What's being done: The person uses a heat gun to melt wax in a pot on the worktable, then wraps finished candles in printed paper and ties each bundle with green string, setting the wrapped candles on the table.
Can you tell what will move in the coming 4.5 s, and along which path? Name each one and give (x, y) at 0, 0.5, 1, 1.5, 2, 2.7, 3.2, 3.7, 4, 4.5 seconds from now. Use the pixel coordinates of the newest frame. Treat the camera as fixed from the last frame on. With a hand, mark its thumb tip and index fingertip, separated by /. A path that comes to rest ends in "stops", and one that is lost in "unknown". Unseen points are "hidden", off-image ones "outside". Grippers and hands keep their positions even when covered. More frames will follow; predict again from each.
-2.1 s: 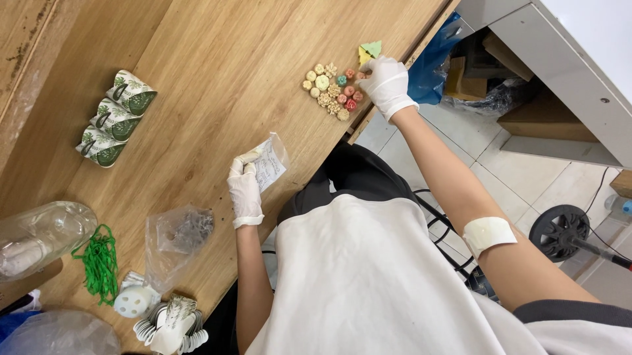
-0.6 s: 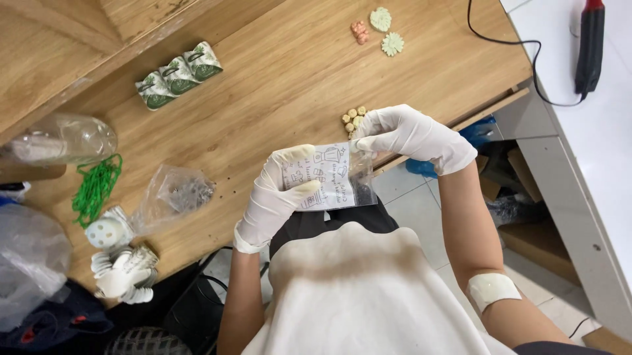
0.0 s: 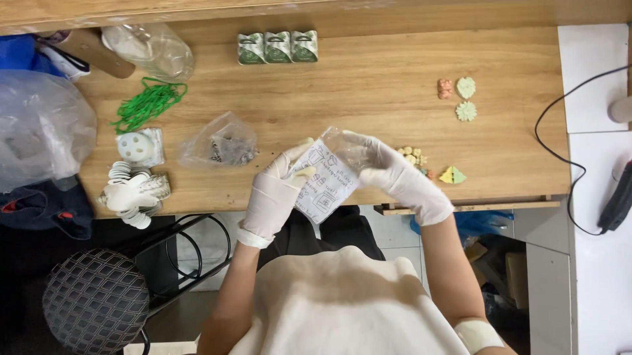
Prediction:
clear plastic packet with printed paper slip: (327, 178) (259, 184) (199, 164) (188, 164) (215, 123) (220, 123) (213, 127) (220, 128) (218, 129) (222, 123)
white round mold with holes: (136, 147) (136, 147) (136, 147) (136, 147) (168, 135) (210, 120) (196, 108) (211, 128) (198, 125) (218, 129)
left hand: (312, 170)/(310, 140) (245, 167)/(249, 141) (176, 156)/(190, 154) (186, 165)/(191, 156) (209, 147)/(186, 115) (173, 108)/(174, 103) (147, 89)/(159, 91) (161, 106)/(176, 108) (153, 104)/(162, 106) (186, 108)/(178, 114)
right hand: (354, 176)/(344, 138) (286, 158)/(282, 150) (233, 137)/(224, 139) (216, 171)/(198, 141) (231, 129)/(224, 129) (229, 126)/(230, 124) (225, 128)/(228, 128) (230, 128)/(231, 128) (232, 133)/(232, 131) (225, 133)/(226, 129)

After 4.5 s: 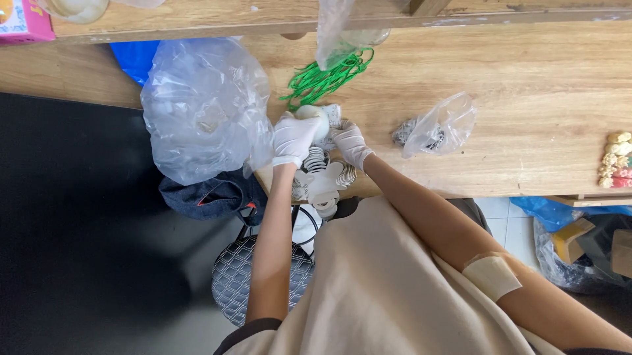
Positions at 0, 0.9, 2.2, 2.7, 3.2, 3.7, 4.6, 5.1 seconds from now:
clear plastic packet with printed paper slip: (330, 120) (372, 194) stops
white round mold with holes: (311, 120) (284, 191) stops
left hand: (316, 115)/(298, 118) (401, 232)/(396, 214) outside outside outside outside outside outside
right hand: (329, 130)/(328, 125) (464, 175)/(473, 135) outside outside outside outside outside outside

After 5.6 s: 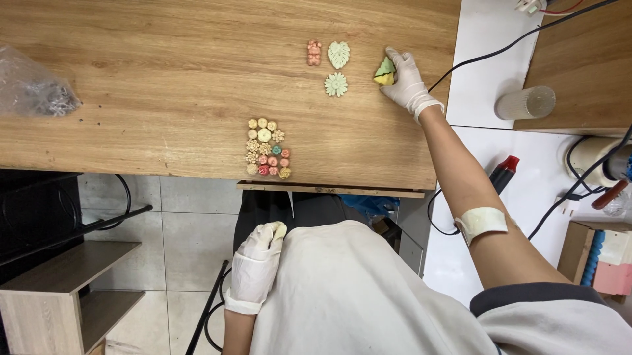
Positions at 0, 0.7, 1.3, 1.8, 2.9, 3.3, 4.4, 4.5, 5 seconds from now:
yellow and green tree-shaped wax pieces: (385, 72) (383, 71) (386, 129) (386, 129) (386, 129) (386, 129) (386, 129) (386, 129) hidden
green and white leaf-print paper box: (270, 180) (270, 180) (270, 180) (270, 180) (270, 180) (134, 27) (190, 180) (190, 178) (203, 162)
left hand: (280, 234)/(280, 228) (281, 236)/(281, 231) (283, 235)/(282, 236) (234, 220)/(232, 216) (107, 181)/(102, 172) (122, 182)/(125, 172) (243, 178)/(238, 165) (242, 178)/(237, 166) (241, 176)/(228, 157)
right hand: (382, 88)/(388, 46) (381, 87)/(389, 43) (400, 115)/(430, 74) (313, 151)/(311, 120) outside (212, 36)/(218, 32) (233, 180)/(238, 176) (230, 178)/(238, 172) (252, 168)/(254, 177)

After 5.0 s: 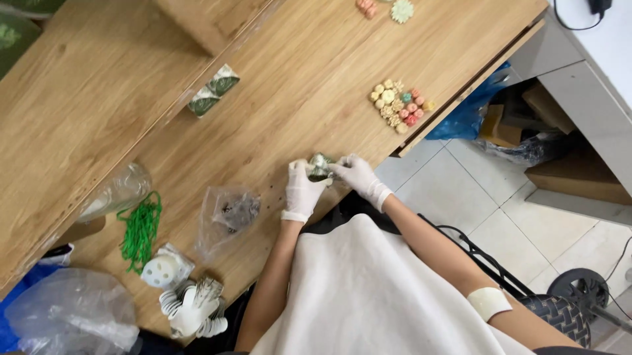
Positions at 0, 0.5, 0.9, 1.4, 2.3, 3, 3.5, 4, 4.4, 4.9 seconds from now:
green and white leaf-print paper box: (319, 167) (323, 162) (325, 153) (328, 157) (338, 156) (273, 210) (158, 216) (157, 186) (152, 188) (146, 189)
left hand: (327, 179)/(307, 171) (317, 172)/(314, 169) (347, 174)/(339, 166) (331, 168)/(326, 160) (338, 161)/(329, 130) (272, 227)/(255, 210) (166, 227)/(137, 213) (159, 203)/(141, 183) (139, 196)/(126, 178) (120, 199)/(120, 185)
right hand: (329, 169)/(333, 175) (336, 162)/(320, 157) (339, 161)/(339, 154) (335, 161)/(341, 158) (371, 159)/(366, 146) (316, 211)/(307, 198) (168, 219)/(143, 194) (158, 191)/(135, 173) (145, 174)/(135, 150) (149, 173)/(152, 150)

